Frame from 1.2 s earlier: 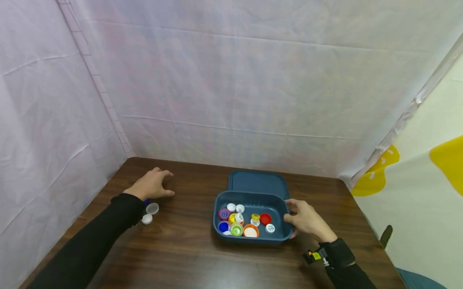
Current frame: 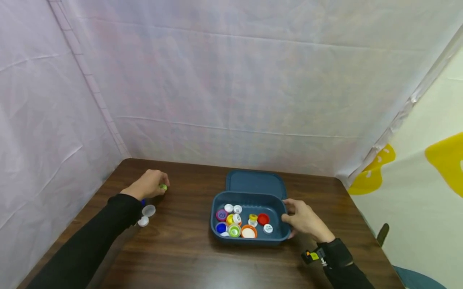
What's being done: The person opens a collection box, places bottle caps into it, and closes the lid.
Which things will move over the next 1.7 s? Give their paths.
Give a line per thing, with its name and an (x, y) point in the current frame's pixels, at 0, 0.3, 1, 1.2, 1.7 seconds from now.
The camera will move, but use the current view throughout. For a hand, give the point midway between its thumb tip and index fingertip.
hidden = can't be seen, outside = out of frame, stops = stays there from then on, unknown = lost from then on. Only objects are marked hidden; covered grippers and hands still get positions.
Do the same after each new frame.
small lime green bottle cap: (163, 187) (168, 186) (196, 187) (211, 193) (235, 217)
left hand: (165, 189) (170, 187) (198, 190) (212, 196) (236, 220)

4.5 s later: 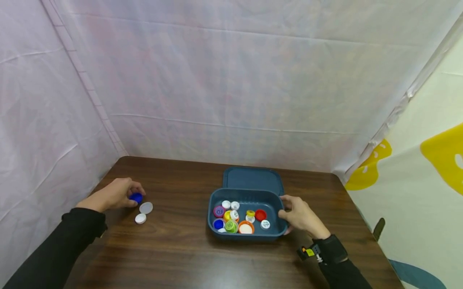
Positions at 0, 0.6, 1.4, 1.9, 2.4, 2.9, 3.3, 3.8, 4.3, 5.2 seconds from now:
blue bottle cap: (135, 198) (165, 192) (226, 210) (244, 216) stops
translucent bottle cap: (146, 208) (146, 208) (146, 208) (146, 208) (146, 208) (146, 208) (148, 208) (149, 209) (154, 206) (201, 185)
left hand: (140, 200) (170, 195) (230, 212) (242, 216) (228, 211) (198, 203) (170, 205) (155, 210) (157, 207) (205, 187)

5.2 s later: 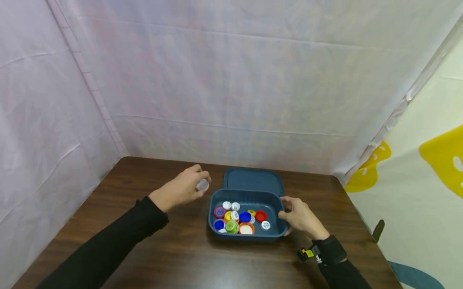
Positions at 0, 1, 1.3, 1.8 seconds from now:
translucent bottle cap: (203, 185) (244, 205) stops
left hand: (206, 188) (246, 202) (244, 202) (236, 200)

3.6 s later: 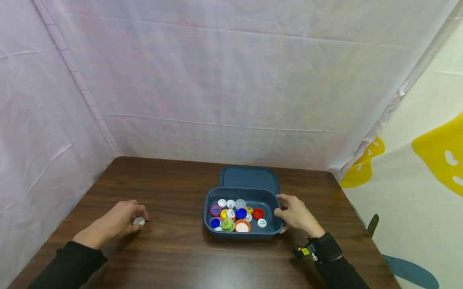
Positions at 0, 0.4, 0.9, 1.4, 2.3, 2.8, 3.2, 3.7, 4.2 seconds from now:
small white bottle cap: (139, 222) (142, 221) (172, 205) (219, 203) (256, 227) stops
left hand: (143, 222) (146, 222) (177, 207) (223, 206) (258, 218) (252, 214) (234, 205) (213, 200) (208, 201)

